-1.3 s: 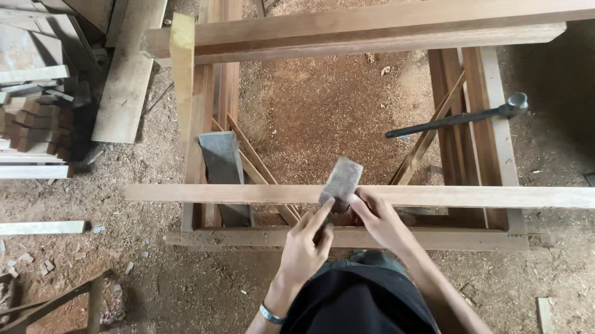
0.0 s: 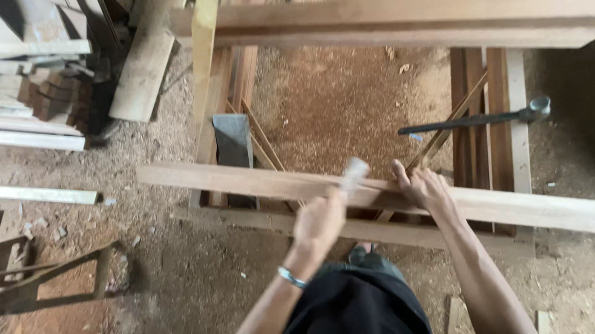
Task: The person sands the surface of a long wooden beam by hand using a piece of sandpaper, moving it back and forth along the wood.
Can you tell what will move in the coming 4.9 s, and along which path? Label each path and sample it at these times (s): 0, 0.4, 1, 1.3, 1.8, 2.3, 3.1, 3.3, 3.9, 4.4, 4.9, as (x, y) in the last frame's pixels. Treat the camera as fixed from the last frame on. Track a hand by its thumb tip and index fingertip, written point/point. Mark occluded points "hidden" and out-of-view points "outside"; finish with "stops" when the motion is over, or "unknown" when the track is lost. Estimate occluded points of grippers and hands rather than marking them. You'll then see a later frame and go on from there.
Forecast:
gray sanding block: (353, 176) (250, 169) (223, 170) (169, 168) (180, 164) (207, 167) (134, 167) (135, 192) (140, 183) (155, 170) (221, 171)
long pale wooden beam: (377, 194) (368, 192) (354, 195) (354, 198) (351, 194) (352, 192) (353, 188) (352, 185) (356, 185) stops
left hand: (338, 195)/(331, 203) (257, 191)/(256, 199) (232, 187)/(245, 207) (174, 181)/(180, 205) (170, 181)/(176, 197) (193, 183)/(198, 199) (140, 184)/(138, 188) (150, 204)/(147, 202) (157, 195)/(153, 197) (160, 176)/(172, 193) (207, 186)/(207, 162)
right hand: (395, 164)/(409, 187) (394, 167)/(410, 192) (393, 166)/(420, 173) (394, 172)/(412, 188) (398, 171)/(421, 198) (401, 165)/(424, 195) (402, 158)/(419, 174) (407, 155)/(421, 179) (412, 158)/(417, 159) (403, 150)/(424, 182) (403, 151)/(420, 180)

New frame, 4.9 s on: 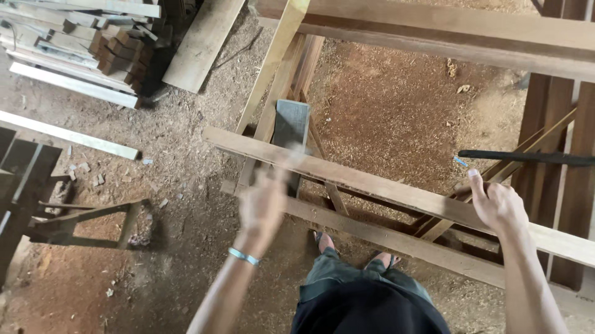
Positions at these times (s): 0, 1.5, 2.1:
gray sanding block: (289, 160) (301, 162) (266, 156)
left hand: (275, 172)/(277, 148) (283, 175)/(278, 160) (256, 176)/(255, 153)

